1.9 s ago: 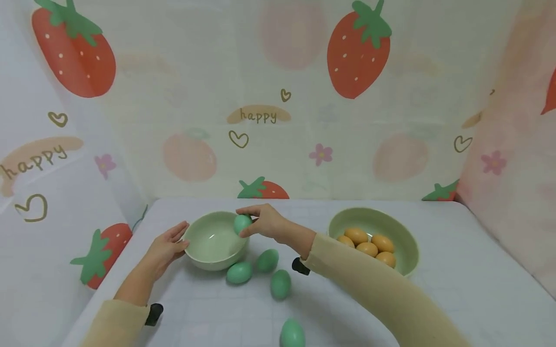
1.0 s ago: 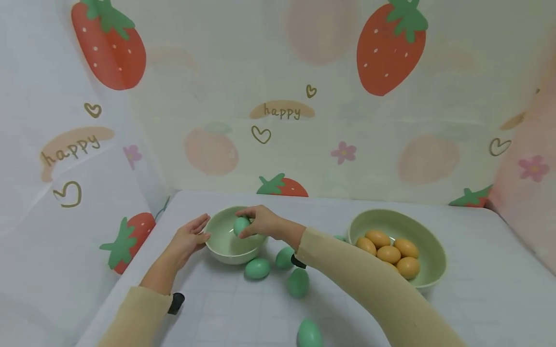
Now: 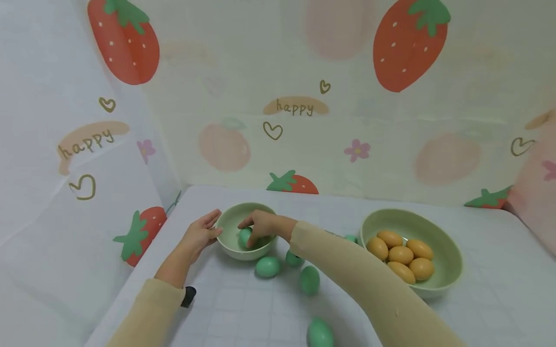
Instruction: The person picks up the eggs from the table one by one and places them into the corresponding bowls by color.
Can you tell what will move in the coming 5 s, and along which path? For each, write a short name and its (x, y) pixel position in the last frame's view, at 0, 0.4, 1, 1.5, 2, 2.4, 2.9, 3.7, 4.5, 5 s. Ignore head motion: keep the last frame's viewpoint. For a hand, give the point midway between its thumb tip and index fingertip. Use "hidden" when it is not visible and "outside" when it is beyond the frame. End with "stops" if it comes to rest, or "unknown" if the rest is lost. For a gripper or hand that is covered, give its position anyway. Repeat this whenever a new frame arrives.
green egg: (321, 334) (321, 334) (321, 334) (321, 334) (321, 334) (321, 334) (321, 334) (321, 330) (314, 295) (303, 267)
right hand: (242, 231) (253, 223) (288, 253) (308, 291) (314, 313) (317, 319) (320, 325) (319, 320) (311, 285) (298, 256)

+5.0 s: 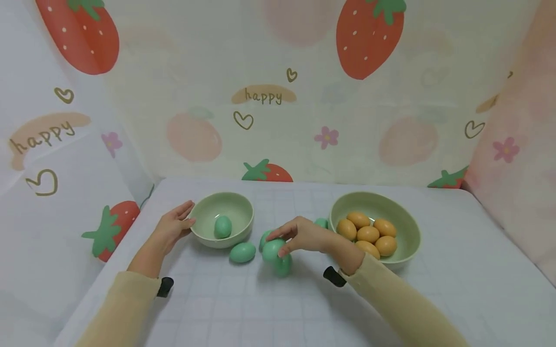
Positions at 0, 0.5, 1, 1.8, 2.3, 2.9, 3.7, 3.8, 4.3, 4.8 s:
green egg: (275, 252) (264, 231) (252, 212) (233, 214) (228, 227) (227, 232) (231, 228) stops
right hand: (269, 242) (261, 222) (251, 207) (232, 208) (224, 221) (224, 229) (230, 213) (232, 211) (250, 203) (266, 206)

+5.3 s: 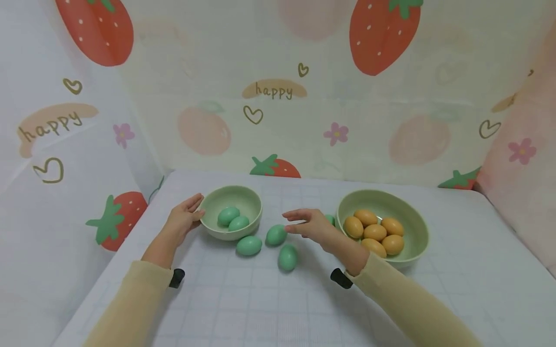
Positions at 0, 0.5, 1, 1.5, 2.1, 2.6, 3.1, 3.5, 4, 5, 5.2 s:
green egg: (288, 257) (288, 257) (288, 257) (289, 261) (287, 260) (287, 255) (287, 242) (284, 235) (280, 228) (269, 215) (265, 214)
right hand: (281, 218) (281, 239) (280, 246) (279, 253) (277, 254) (278, 247) (278, 235) (275, 228) (271, 221) (262, 210) (258, 209)

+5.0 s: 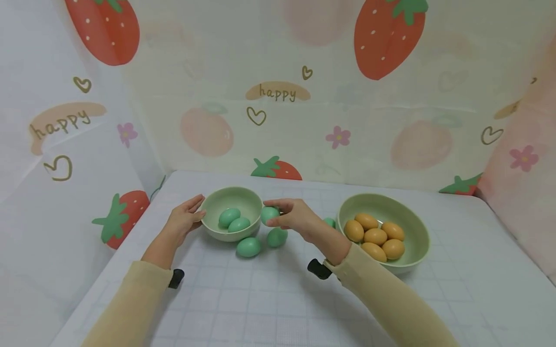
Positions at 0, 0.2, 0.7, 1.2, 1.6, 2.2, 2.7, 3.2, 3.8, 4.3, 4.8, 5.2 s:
green egg: (270, 216) (266, 215) (253, 214) (241, 215) (229, 220) (225, 226) stops
green egg: (329, 225) (329, 225) (329, 225) (329, 225) (329, 225) (329, 225) (329, 225) (329, 225) (329, 225) (329, 225) (302, 227) (302, 226)
right hand: (263, 210) (259, 210) (248, 209) (236, 209) (225, 215) (222, 225) (222, 221) (241, 209) (286, 207) (296, 213) (292, 221) (291, 221)

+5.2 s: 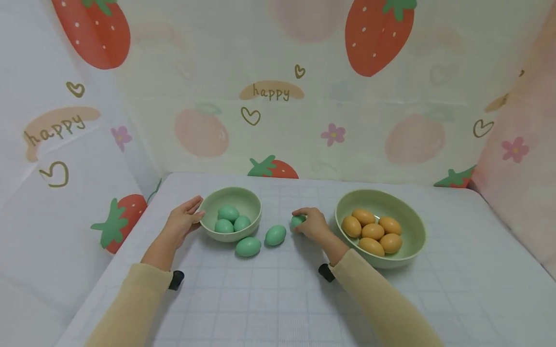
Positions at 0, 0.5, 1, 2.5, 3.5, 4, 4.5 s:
green egg: (299, 224) (294, 216) (290, 208) (250, 200) (238, 199) (236, 200) (234, 205)
right hand: (289, 219) (286, 211) (281, 203) (246, 198) (233, 197) (232, 196) (230, 201)

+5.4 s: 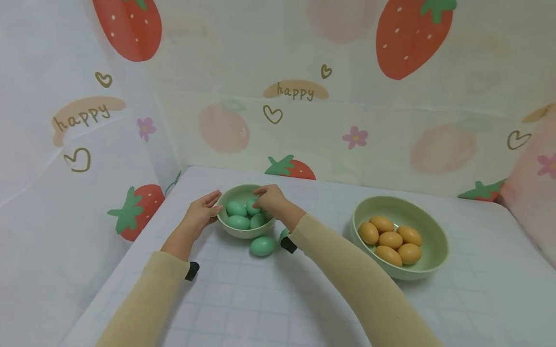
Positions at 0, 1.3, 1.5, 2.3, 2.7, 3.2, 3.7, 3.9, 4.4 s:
right hand: (252, 198) (288, 200) (289, 206) (289, 224) (286, 227) (284, 230) stops

